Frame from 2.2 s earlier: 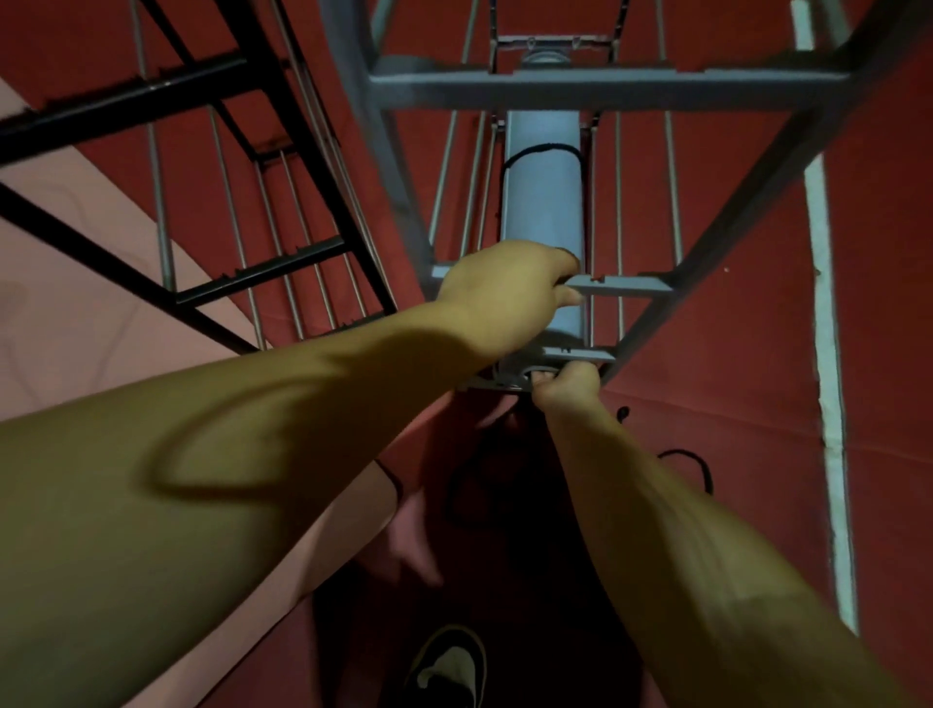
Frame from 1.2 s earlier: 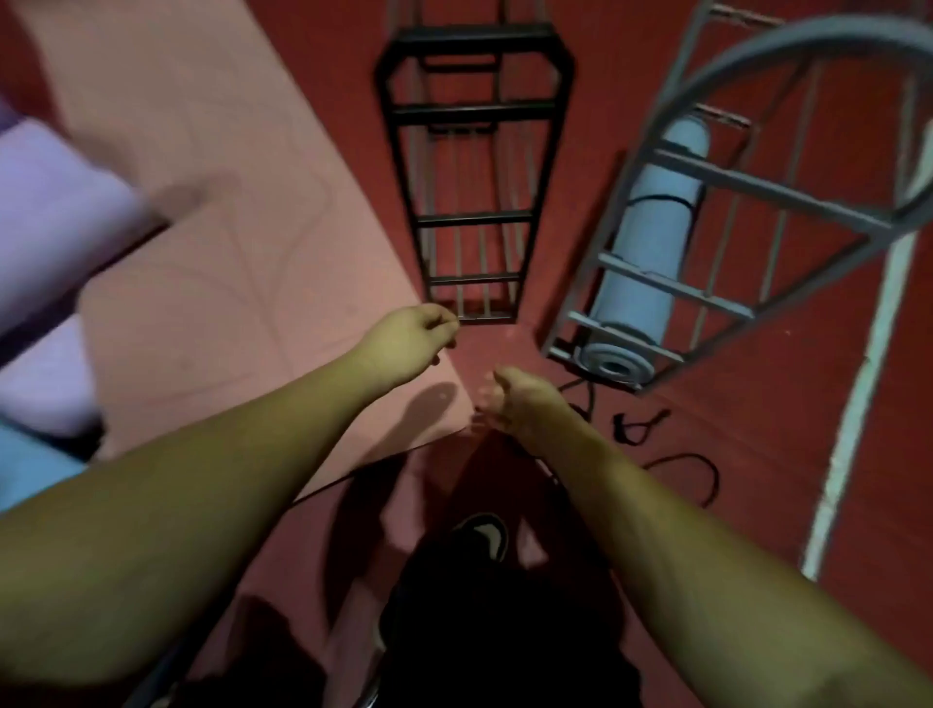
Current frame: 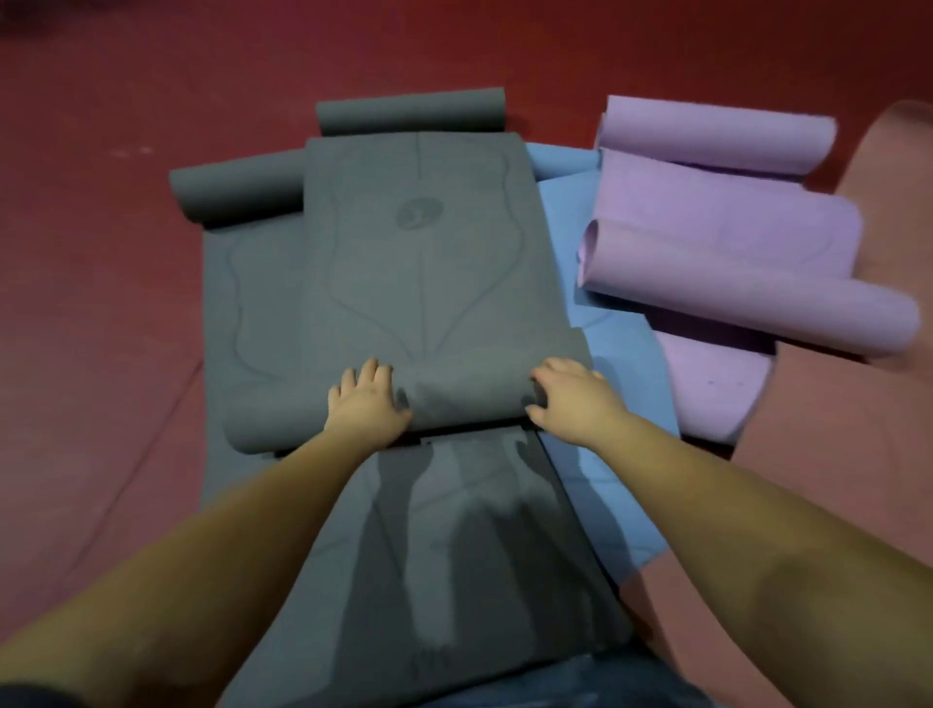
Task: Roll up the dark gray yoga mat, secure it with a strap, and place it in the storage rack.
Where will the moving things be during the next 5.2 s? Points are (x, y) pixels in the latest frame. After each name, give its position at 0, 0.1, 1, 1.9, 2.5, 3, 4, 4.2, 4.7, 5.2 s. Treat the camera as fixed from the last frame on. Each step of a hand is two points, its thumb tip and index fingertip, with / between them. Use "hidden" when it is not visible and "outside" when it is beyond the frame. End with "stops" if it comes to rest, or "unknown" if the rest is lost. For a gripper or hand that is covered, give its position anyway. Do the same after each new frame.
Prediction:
dark gray yoga mat: (420, 270) (426, 272) (416, 332) hidden hidden hidden hidden hidden hidden hidden
left hand: (410, 403)/(388, 367) (414, 401)/(390, 360) (369, 503)/(350, 438) outside outside outside outside outside outside outside
right hand: (525, 404)/(532, 373) (508, 389)/(514, 342) (560, 513)/(547, 508) unknown

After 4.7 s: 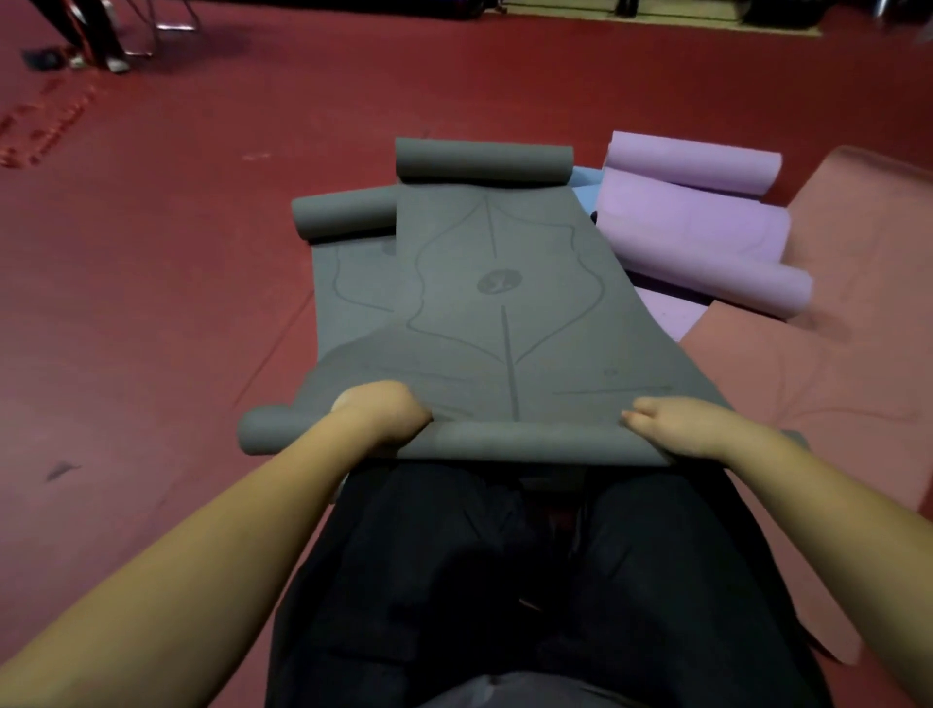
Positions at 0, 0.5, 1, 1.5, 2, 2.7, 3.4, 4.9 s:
left hand: (416, 411)/(407, 417) (425, 404)/(410, 419) (438, 378)/(404, 407) (437, 381)/(412, 416) (436, 355)/(422, 377) (453, 375)/(423, 391) (446, 365)/(426, 393) (447, 378)/(430, 387)
right hand: (624, 414)/(635, 426) (628, 423)/(665, 447) (623, 397)/(634, 419) (611, 388)/(628, 403) (627, 372)/(641, 397) (624, 404)/(632, 416) (624, 408)/(654, 428) (622, 406)/(645, 431)

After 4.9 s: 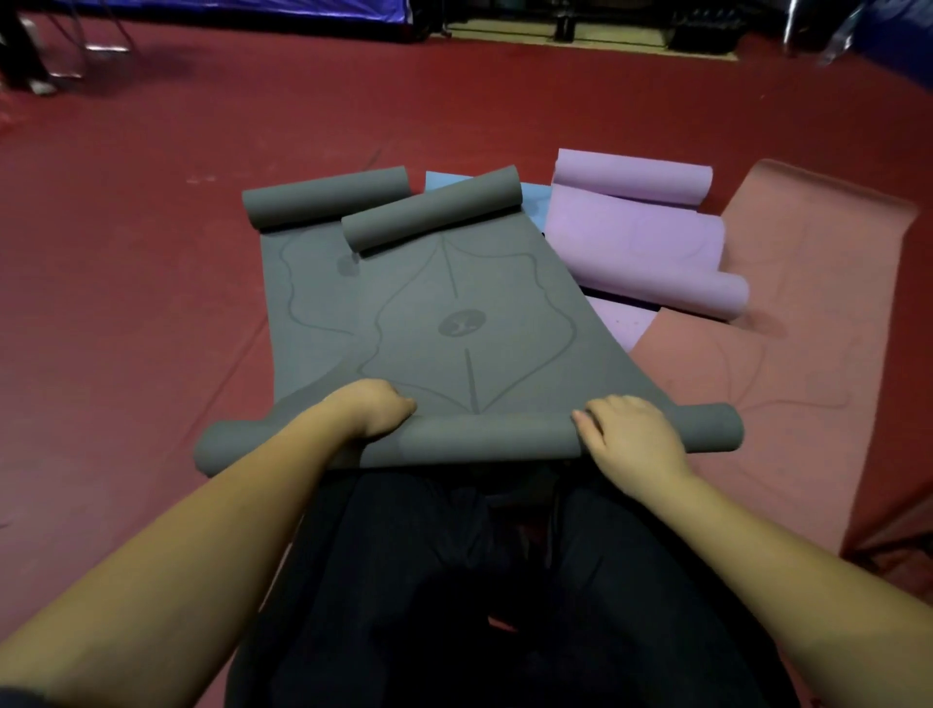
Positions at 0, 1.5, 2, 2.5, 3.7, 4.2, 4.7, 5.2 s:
dark gray yoga mat: (469, 353) (469, 365) (474, 363) (466, 362) (471, 376) (467, 375) (471, 397) (469, 392)
left hand: (406, 401)/(390, 411) (398, 402)/(386, 433) (409, 396)/(400, 410) (419, 388)/(387, 418) (408, 400)/(395, 408) (419, 398)/(385, 427) (414, 397)/(400, 420) (405, 399)/(391, 413)
right hand: (579, 417)/(603, 439) (577, 386)/(597, 414) (571, 406)/(599, 427) (559, 378)/(576, 399) (565, 408)/(597, 429) (556, 379)/(578, 398) (561, 398)/(573, 410) (565, 379)/(591, 412)

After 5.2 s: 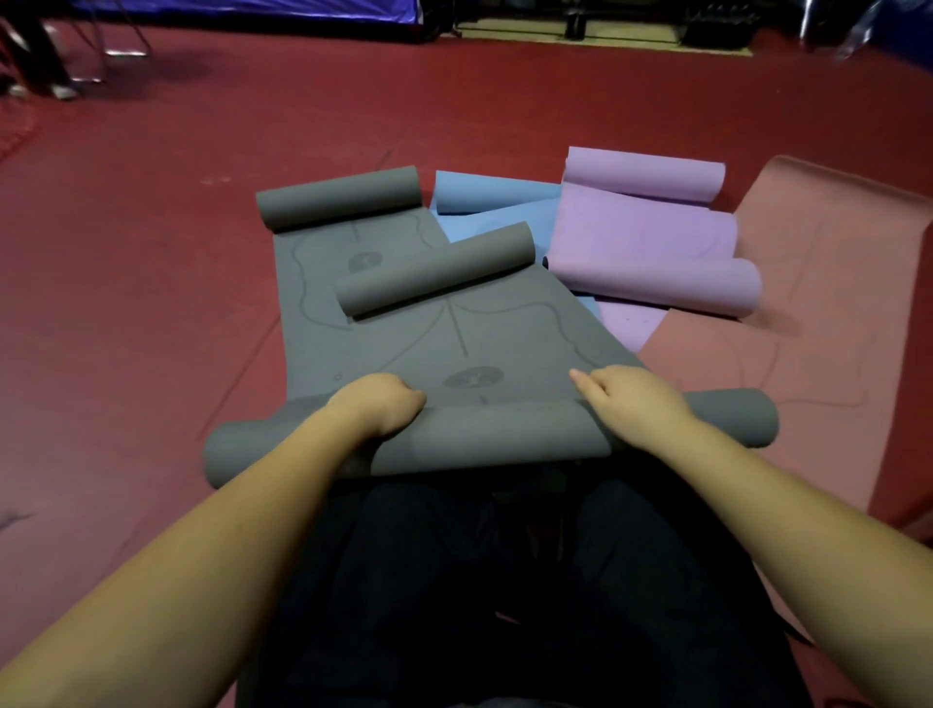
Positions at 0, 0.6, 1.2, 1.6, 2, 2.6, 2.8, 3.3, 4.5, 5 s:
dark gray yoga mat: (478, 387) (480, 383) (481, 375) (479, 409) (478, 407) (477, 396) stops
left hand: (415, 393)/(401, 407) (411, 364)/(398, 393) (426, 369)/(400, 397) (420, 404)/(402, 425) (412, 407)/(402, 429) (414, 366)/(401, 396) (421, 387)/(397, 423) (422, 367)/(402, 396) (420, 363)/(404, 394) (441, 382)/(405, 410)
right hand: (573, 374)/(599, 407) (569, 386)/(600, 409) (568, 369)/(594, 382) (569, 405)/(583, 417) (569, 372)/(599, 411) (563, 399)/(590, 415) (562, 389)/(595, 411) (561, 369)/(585, 379) (552, 398)/(583, 407) (543, 372)/(576, 399)

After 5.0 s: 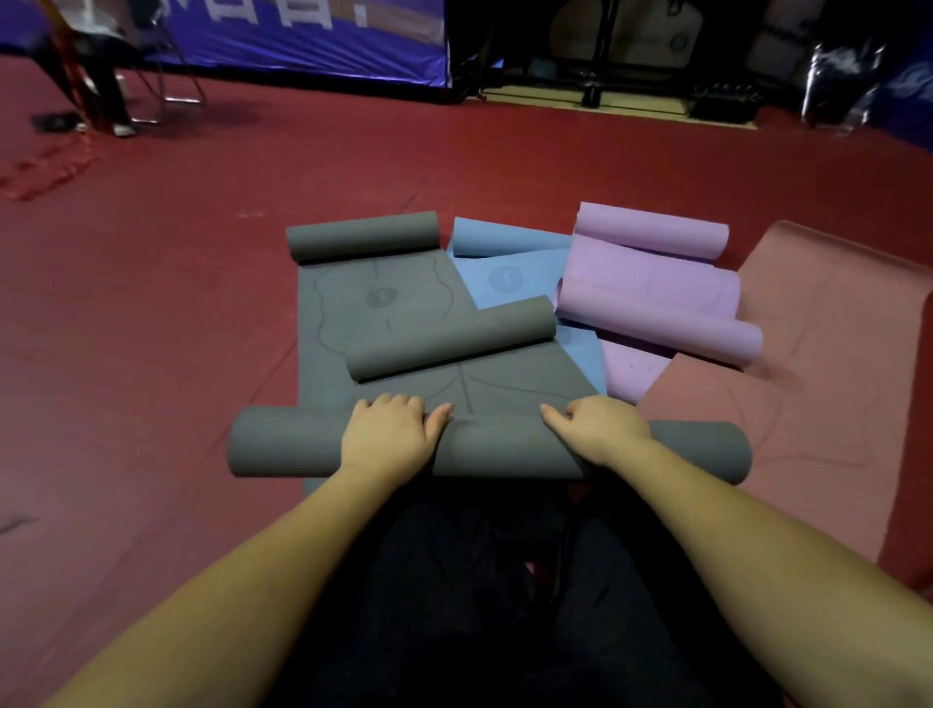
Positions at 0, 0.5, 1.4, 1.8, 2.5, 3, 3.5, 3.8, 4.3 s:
dark gray yoga mat: (478, 420) (487, 450) (481, 430) (482, 422) (499, 443) (491, 432) (498, 427) (503, 426) (506, 458)
left hand: (447, 407)/(411, 433) (443, 413)/(409, 440) (430, 371)/(413, 392) (439, 409)/(406, 431) (450, 398)/(420, 419) (459, 396)/(432, 403) (454, 405)/(417, 427) (460, 389)/(425, 417) (460, 407)/(427, 420)
right hand: (543, 406)/(574, 434) (545, 425)/(565, 434) (546, 412)/(575, 432) (541, 398)/(565, 415) (550, 408)/(568, 424) (548, 420)/(577, 433) (546, 405)/(578, 427) (553, 391)/(577, 419) (553, 416)/(569, 434)

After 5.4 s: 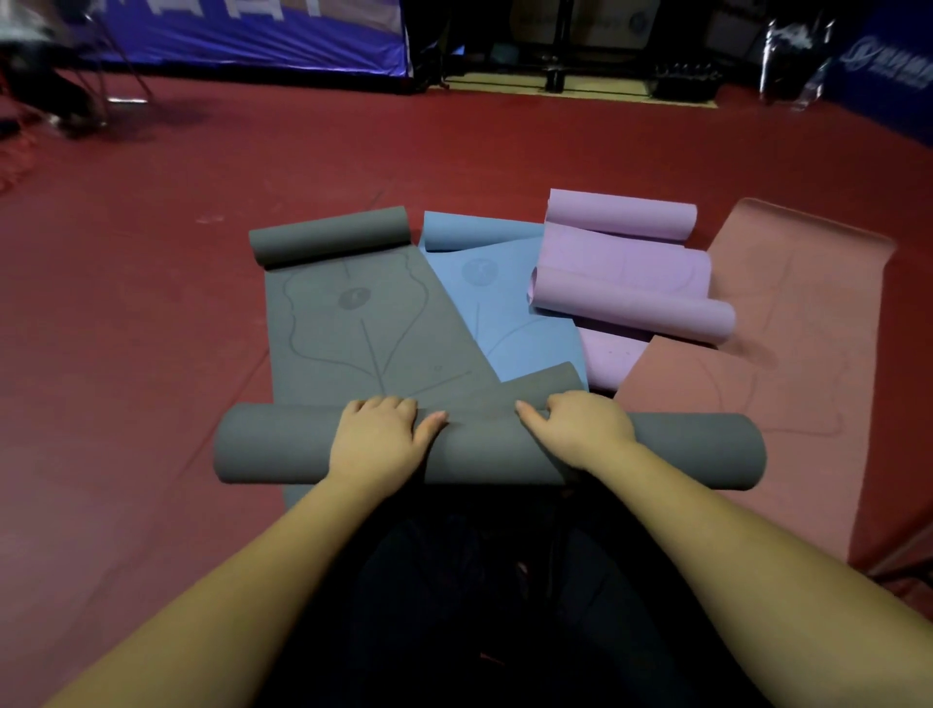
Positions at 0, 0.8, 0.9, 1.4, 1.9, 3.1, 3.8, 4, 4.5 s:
dark gray yoga mat: (488, 442) (497, 488) (497, 488) (486, 466) (491, 453) (505, 468) (490, 448) (490, 443) (503, 437)
left hand: (441, 416)/(408, 434) (448, 414)/(411, 438) (448, 418)/(412, 434) (450, 409)/(428, 418) (452, 411)/(415, 422) (432, 512)/(432, 431) (440, 447)/(441, 413) (446, 471)/(428, 402) (433, 485)/(442, 385)
right hand: (521, 403)/(555, 426) (533, 427)/(551, 428) (529, 429)/(548, 427) (518, 420)/(555, 435) (515, 410)/(555, 430) (514, 408)/(537, 416) (518, 407)/(553, 425) (519, 396)/(550, 414) (529, 381)/(560, 390)

